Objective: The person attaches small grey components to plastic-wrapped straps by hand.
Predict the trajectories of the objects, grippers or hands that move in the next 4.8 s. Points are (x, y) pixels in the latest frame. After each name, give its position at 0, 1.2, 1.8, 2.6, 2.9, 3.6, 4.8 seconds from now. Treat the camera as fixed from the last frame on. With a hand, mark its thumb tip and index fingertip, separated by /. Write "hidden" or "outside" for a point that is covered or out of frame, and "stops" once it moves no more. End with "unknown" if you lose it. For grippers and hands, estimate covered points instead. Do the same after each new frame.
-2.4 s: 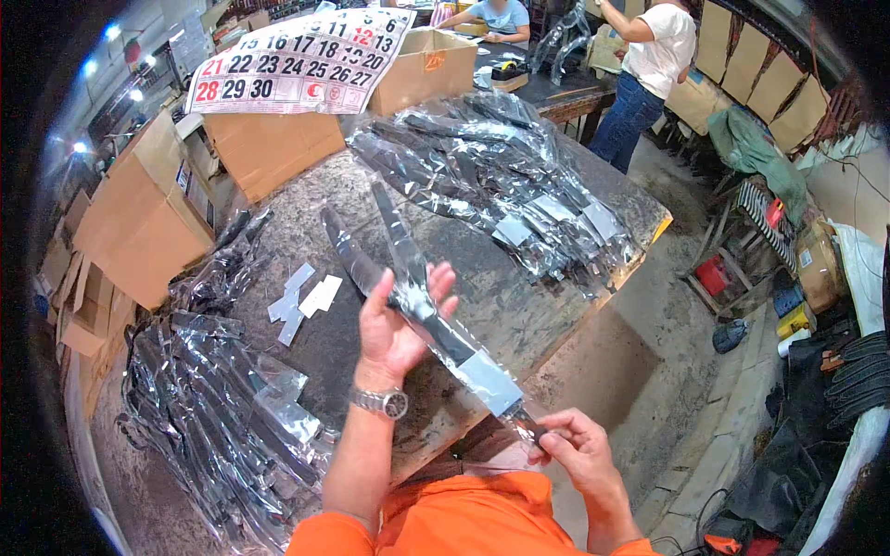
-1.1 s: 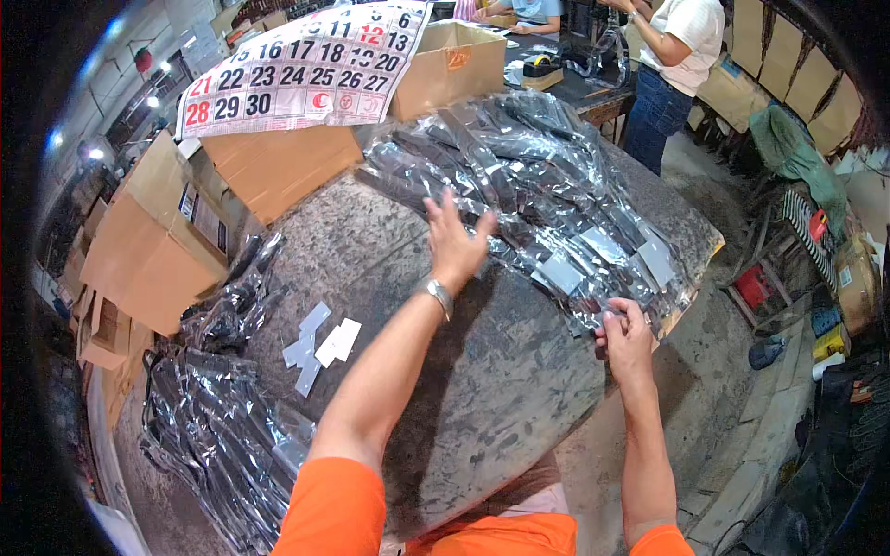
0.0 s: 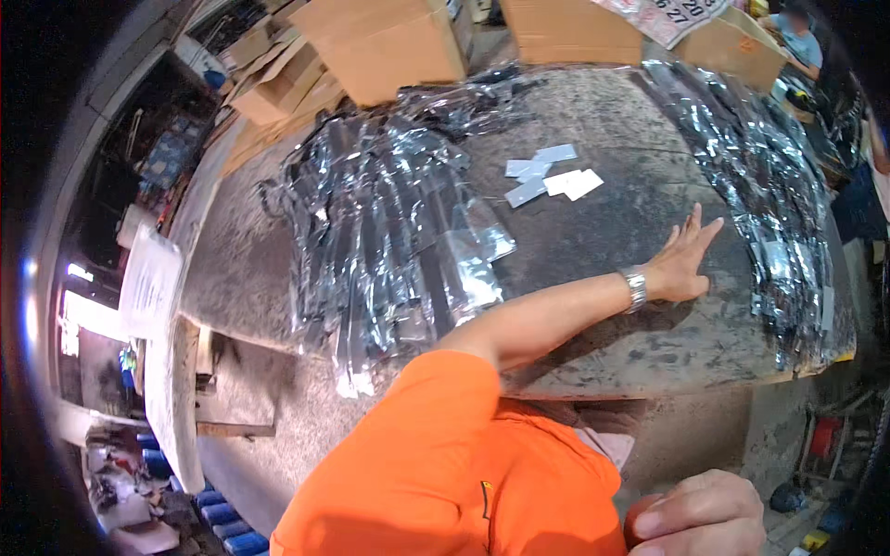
plastic-wrapped black Y-shaped strap: hidden (330, 221) (413, 130) outside (707, 173) (652, 233) (660, 220)
left hand: (704, 282)/(715, 219) (307, 167)/(313, 165) unknown
right hand: outside (623, 396)/(618, 373) (625, 403)/(621, 385) (640, 410)/(638, 393) (650, 413)/(653, 393) (666, 365)/(670, 363) (670, 379)/(678, 364)

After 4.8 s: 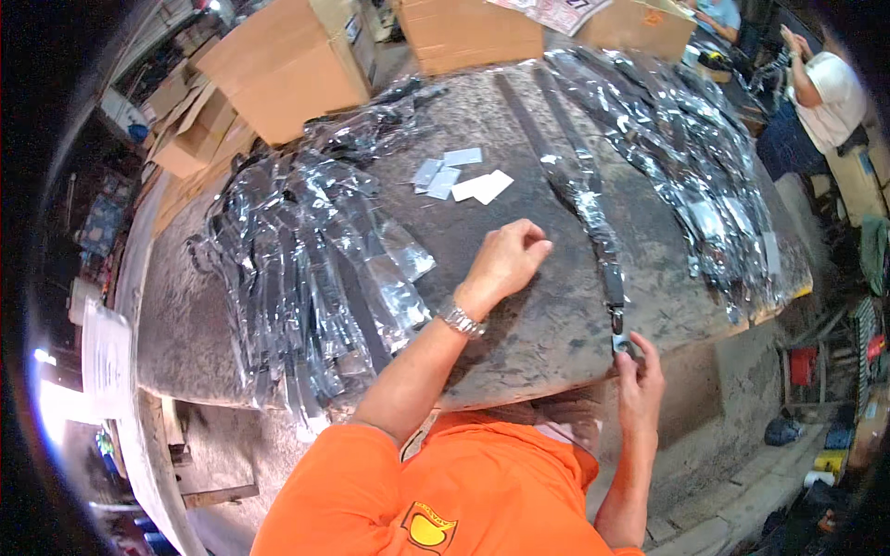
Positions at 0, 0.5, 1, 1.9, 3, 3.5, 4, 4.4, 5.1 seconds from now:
plastic-wrapped black Y-shaped strap: (587, 203) (587, 203) (587, 203) (587, 203) (587, 203) (587, 203) (587, 203) (581, 212) (577, 232)
grey tag with white barcode side: (471, 188) (471, 188) (471, 188) (480, 188) (635, 345) (650, 415) (611, 404) hidden hidden
left hand: (544, 242)/(533, 235) (388, 189)/(389, 185) (357, 190)/(359, 184) (460, 155)/(459, 149) (506, 283)/(510, 277) (424, 138)/(430, 127) (578, 300)/(571, 286) (604, 316)/(593, 313) (584, 314)/(584, 303)
right hand: (624, 356)/(629, 340) (634, 386)/(637, 370) (631, 380)/(630, 366) (620, 364)/(633, 333) (691, 323)/(685, 307) (700, 383)/(695, 371) (634, 360)/(631, 359) (611, 354)/(612, 361) (611, 352)/(609, 352)

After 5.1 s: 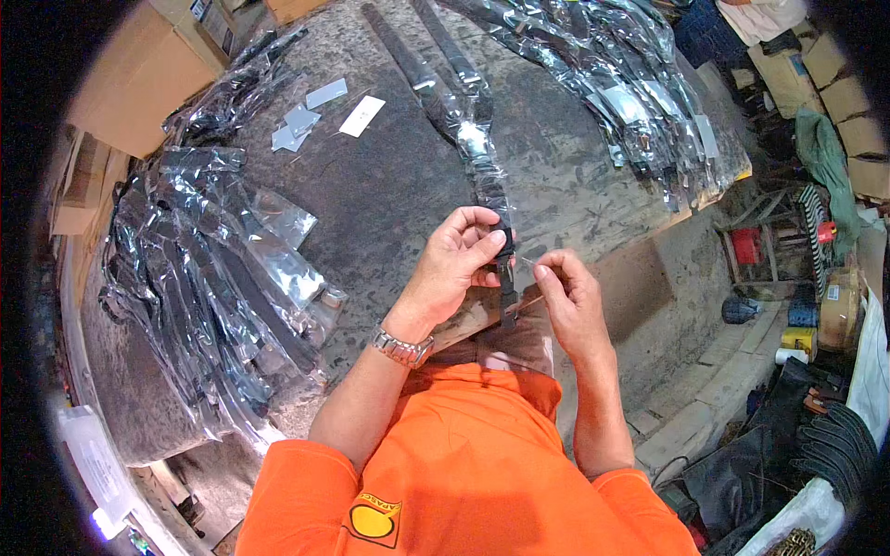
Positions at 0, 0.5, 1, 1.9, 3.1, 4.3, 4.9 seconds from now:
grey tag with white barcode side: hidden hidden (531, 342) (544, 300) (537, 288) (536, 303) (571, 262)
left hand: (499, 232)/(497, 219) (510, 257)/(519, 246) (504, 253)/(506, 250) (488, 266)/(494, 258) (527, 275)/(524, 241) (532, 305)/(539, 277) (499, 250)/(478, 230)
right hand: (542, 268)/(540, 268) (527, 258)/(527, 259) (549, 305)/(551, 301) (568, 284)/(568, 277) (548, 282)/(556, 275) (567, 304)/(561, 292) (564, 271)/(558, 254)

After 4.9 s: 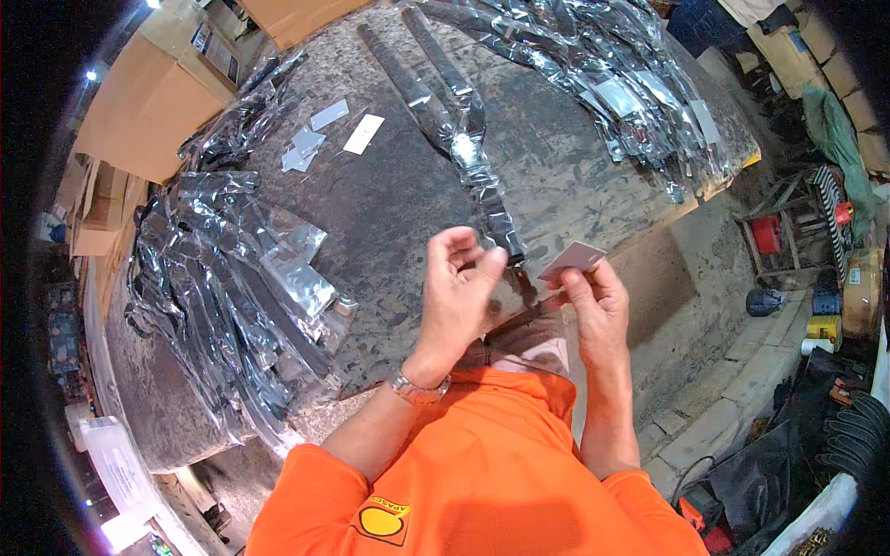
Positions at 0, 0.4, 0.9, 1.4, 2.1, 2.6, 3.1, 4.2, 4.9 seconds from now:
grey tag with white barcode side: (572, 261) (555, 258) (542, 263) (540, 250) (528, 238) (535, 244) (534, 237) (505, 208) (508, 217)
left hand: (500, 254)/(481, 236) (508, 205)/(528, 215) (500, 197)/(524, 203) (536, 233)/(534, 213) (538, 239)/(533, 218) (520, 225)/(520, 201) (535, 243)/(542, 226) (513, 219)/(519, 212) (549, 270)/(550, 267)
right hand: (565, 271)/(559, 255) (569, 268)/(574, 243) (559, 264)/(556, 249) (548, 265)/(557, 242) (552, 267)/(556, 252) (551, 270)/(566, 253) (557, 259)/(564, 251) (564, 275)/(569, 268) (561, 293)/(560, 276)

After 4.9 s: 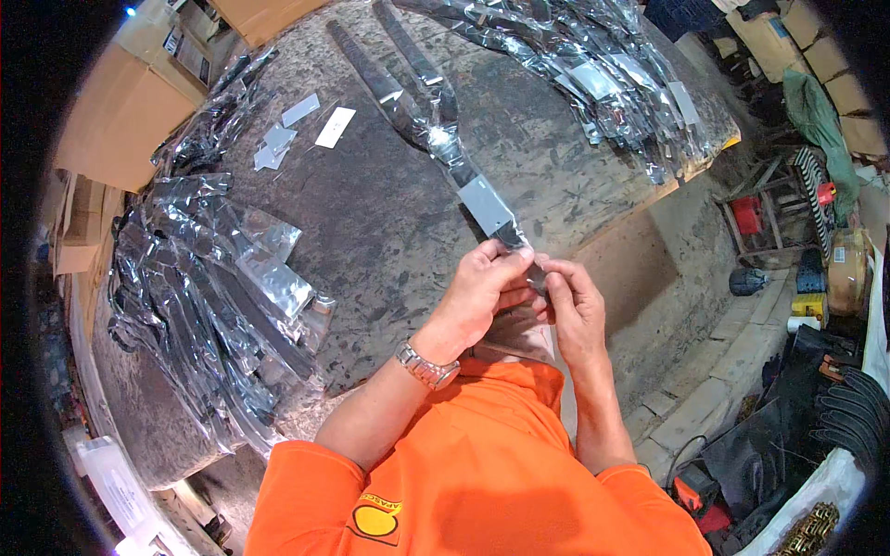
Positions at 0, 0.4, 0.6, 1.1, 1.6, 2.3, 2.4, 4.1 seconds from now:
plastic-wrapped black Y-shaped strap: (444, 142) (445, 141) (454, 153) (458, 163) (546, 135) outside (607, 1) outside
grey tag with white barcode side: (485, 204) (488, 202) (495, 214) (503, 237) (629, 292) (638, 29) (633, 45) (706, 9)
left hand: (530, 256)/(530, 253) (538, 257)/(539, 251) (512, 230)/(524, 233) (485, 179)/(500, 181) outside outside outside unknown
right hand: (543, 279)/(540, 262) (559, 288)/(559, 258) (552, 286)/(546, 271) (542, 307)/(536, 294) (624, 363)/(620, 356) (670, 93)/(661, 94) (666, 100)/(659, 102) (720, 29)/(711, 30)

